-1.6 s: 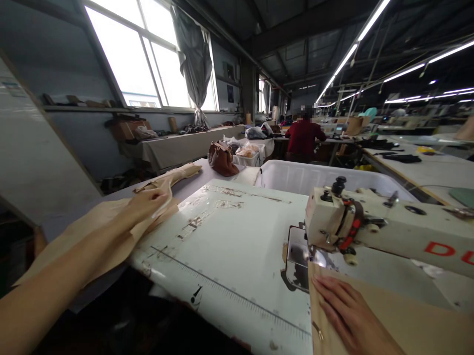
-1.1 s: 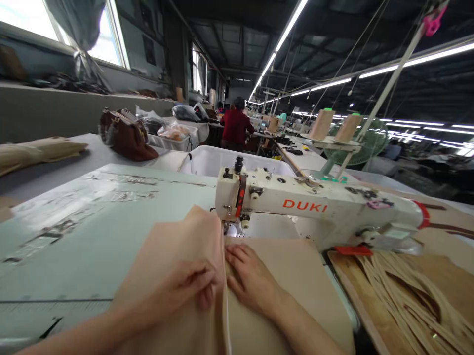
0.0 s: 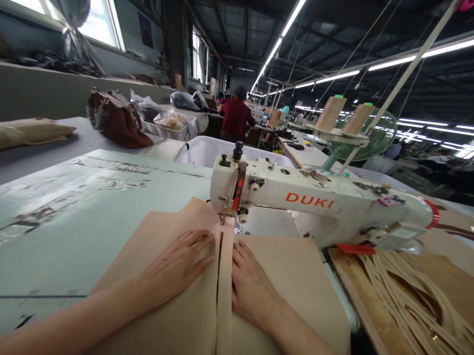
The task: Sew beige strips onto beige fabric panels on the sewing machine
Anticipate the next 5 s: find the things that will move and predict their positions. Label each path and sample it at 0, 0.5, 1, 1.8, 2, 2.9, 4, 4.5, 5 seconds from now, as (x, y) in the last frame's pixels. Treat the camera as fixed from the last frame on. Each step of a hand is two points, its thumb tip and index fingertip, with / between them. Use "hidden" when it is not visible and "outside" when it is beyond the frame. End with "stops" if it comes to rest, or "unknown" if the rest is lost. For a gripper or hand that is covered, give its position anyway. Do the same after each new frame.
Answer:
beige fabric panel with slot: (178, 281) (170, 287) (169, 285) (180, 262) (180, 261) (174, 277) (148, 278) (154, 283) (163, 296)
beige fabric panel with zipper strip: (285, 291) (281, 295) (278, 293) (279, 263) (277, 263) (286, 280) (284, 298) stops
left hand: (213, 254)/(216, 239) (208, 269)/(219, 246) (209, 268)/(222, 247) (215, 255)/(226, 232) (215, 255)/(225, 231) (205, 284)/(218, 251) (177, 323)/(197, 294) (179, 341)/(205, 315) outside
right hand: (225, 279)/(211, 259) (227, 275)/(214, 254) (227, 273)/(215, 258) (231, 244)/(224, 228) (231, 244)/(223, 229) (241, 274)/(233, 261) (230, 329)/(223, 329) (218, 344)/(204, 344) outside

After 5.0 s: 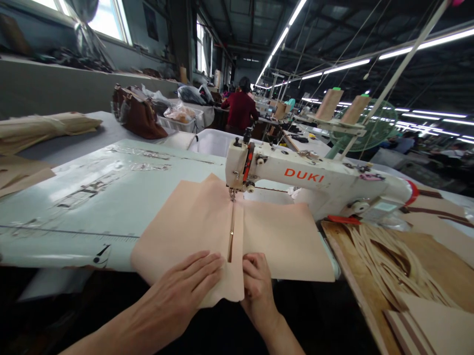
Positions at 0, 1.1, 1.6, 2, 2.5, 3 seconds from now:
beige fabric panel with slot: (194, 235) (191, 238) (192, 222) (195, 211) (198, 202) (198, 202)
beige fabric panel with zipper strip: (280, 240) (284, 237) (281, 224) (278, 215) (281, 211) (280, 210)
left hand: (194, 283)/(227, 273) (213, 309)/(234, 266) unknown
right hand: (237, 272)/(232, 285) (243, 250)/(227, 234) (239, 234)/(227, 222) (242, 222)/(228, 210) (239, 202)/(237, 201) (241, 195)/(238, 192)

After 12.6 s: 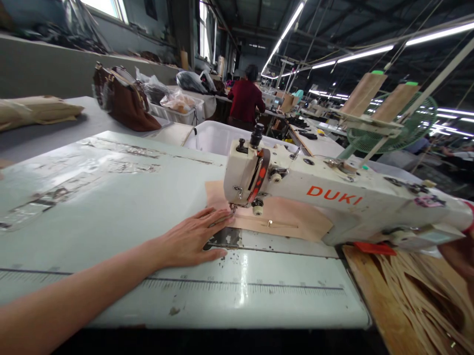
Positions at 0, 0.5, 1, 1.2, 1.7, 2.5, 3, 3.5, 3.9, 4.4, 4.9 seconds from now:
beige fabric panel with slot: (270, 215) (272, 217) (273, 215) (273, 214) (273, 214) (271, 214) (271, 211) (275, 297) (278, 301) (279, 286) (274, 288)
beige fabric panel with zipper strip: hidden hidden hidden hidden hidden hidden hidden hidden hidden (242, 348) outside
left hand: (224, 253)/(235, 219) (225, 253)/(236, 220) (220, 253)/(236, 226) (221, 250)/(237, 226) (222, 248)/(238, 223) (222, 246)/(238, 219) (224, 241)/(237, 221) unknown

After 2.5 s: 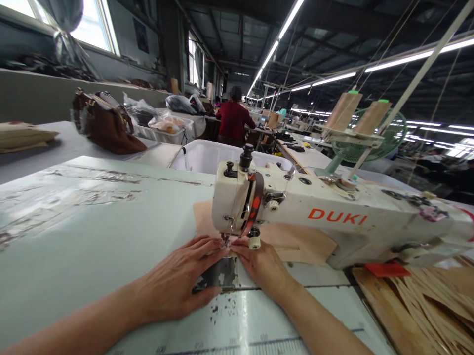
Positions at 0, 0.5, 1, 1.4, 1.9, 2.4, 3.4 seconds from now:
beige fabric panel with slot: (270, 239) (270, 235) outside outside outside outside (300, 341)
right hand: (238, 252)/(227, 248) (251, 247)/(248, 240) outside outside/(239, 332) outside outside outside

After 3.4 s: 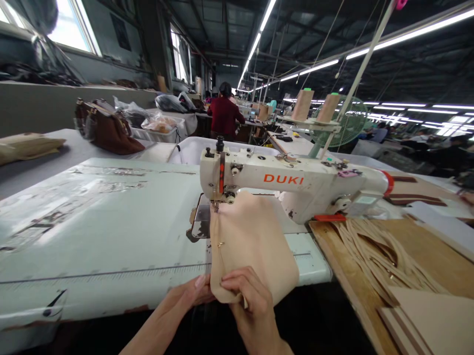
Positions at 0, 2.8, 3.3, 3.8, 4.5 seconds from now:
beige fabric panel with slot: (253, 245) (239, 229) (238, 233) (240, 234) (243, 223)
left hand: (205, 278)/(224, 280) (204, 237)/(220, 216) (198, 256)/(219, 237) (195, 260)/(216, 242) (199, 262)/(215, 235)
right hand: (231, 290)/(225, 291) (218, 244)/(212, 256) (224, 216)/(219, 217) (222, 213)/(222, 215) (225, 230)/(215, 221)

